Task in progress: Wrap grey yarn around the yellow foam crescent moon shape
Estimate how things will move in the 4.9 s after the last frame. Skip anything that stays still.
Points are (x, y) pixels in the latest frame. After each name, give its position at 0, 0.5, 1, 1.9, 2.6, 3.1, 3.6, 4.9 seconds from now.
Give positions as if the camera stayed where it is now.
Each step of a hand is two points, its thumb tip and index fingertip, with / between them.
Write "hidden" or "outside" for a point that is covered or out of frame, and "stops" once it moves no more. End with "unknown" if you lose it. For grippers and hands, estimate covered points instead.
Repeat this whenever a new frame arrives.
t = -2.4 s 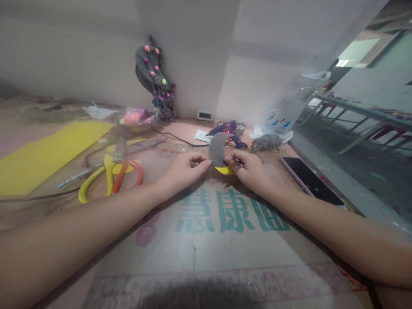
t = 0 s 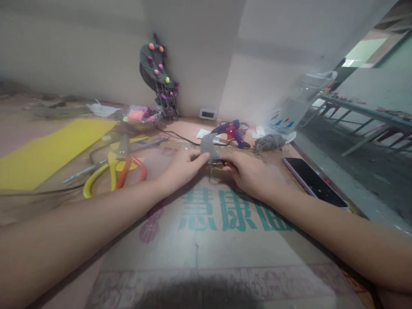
right hand: (227, 166)/(218, 160) (226, 166)/(220, 164) (223, 168)/(220, 165) (226, 167)/(217, 161) (221, 169)/(218, 166) (226, 166)/(220, 161) (226, 160)/(226, 164) (228, 158)/(225, 164)

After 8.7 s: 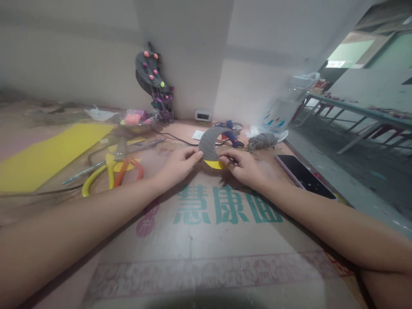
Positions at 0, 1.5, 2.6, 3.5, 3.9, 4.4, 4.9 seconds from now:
left hand: (204, 153)/(203, 162) (207, 159)/(203, 167) (208, 163)/(210, 163) (208, 157)/(201, 168) (206, 161)/(208, 164) (206, 160)/(202, 167) (203, 157)/(200, 167)

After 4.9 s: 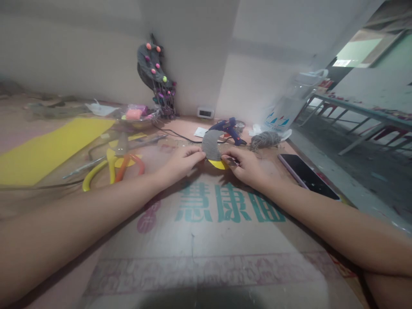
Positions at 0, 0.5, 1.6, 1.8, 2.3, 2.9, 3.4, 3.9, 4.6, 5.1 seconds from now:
left hand: (206, 154)/(202, 164) (206, 155)/(201, 165) (209, 157)/(205, 167) (213, 159)/(207, 168) (208, 156)/(206, 167) (210, 149)/(206, 162) (208, 153)/(200, 164) stops
right hand: (225, 159)/(221, 162) (225, 159)/(221, 161) (227, 157)/(223, 158) (226, 154)/(225, 158) (226, 155)/(225, 158) (226, 154)/(226, 158) (226, 155)/(225, 147) (221, 162)/(216, 159) (220, 164)/(217, 161) (217, 167)/(217, 162)

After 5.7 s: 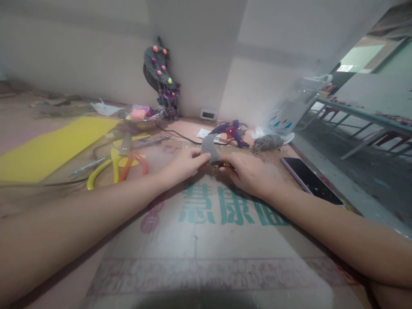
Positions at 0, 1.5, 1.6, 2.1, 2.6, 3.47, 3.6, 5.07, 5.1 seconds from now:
yellow foam crescent wrapped in grey yarn: (209, 149) (216, 147) (216, 147) (218, 146) (219, 144) (218, 145) (218, 146) stops
left hand: (211, 155)/(201, 166) (214, 154)/(207, 167) (215, 159)/(210, 166) (198, 141)/(200, 152) (212, 156)/(215, 161) (216, 163)/(216, 167) (216, 164)/(214, 168) (212, 153)/(208, 161) (211, 153)/(208, 161)
right hand: (223, 167)/(218, 162) (225, 155)/(229, 164) (227, 155)/(229, 163) (227, 154)/(232, 163) (230, 153)/(234, 162) (228, 154)/(231, 161) (228, 154)/(231, 162) (224, 159)/(228, 166) (224, 159)/(227, 166)

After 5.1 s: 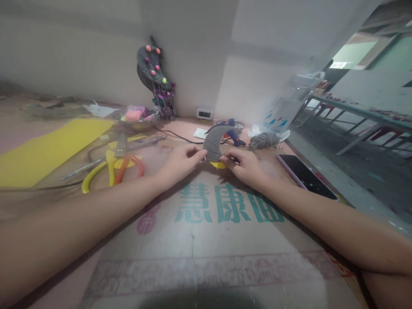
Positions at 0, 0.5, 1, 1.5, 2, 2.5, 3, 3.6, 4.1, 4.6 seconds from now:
left hand: (207, 152)/(204, 160) (211, 157)/(206, 164) (213, 159)/(208, 167) (212, 162)/(211, 165) (209, 160)/(209, 164) (210, 158)/(208, 165) (209, 154)/(203, 166) (209, 161)/(210, 165) (209, 160)/(208, 166) (210, 152)/(203, 165)

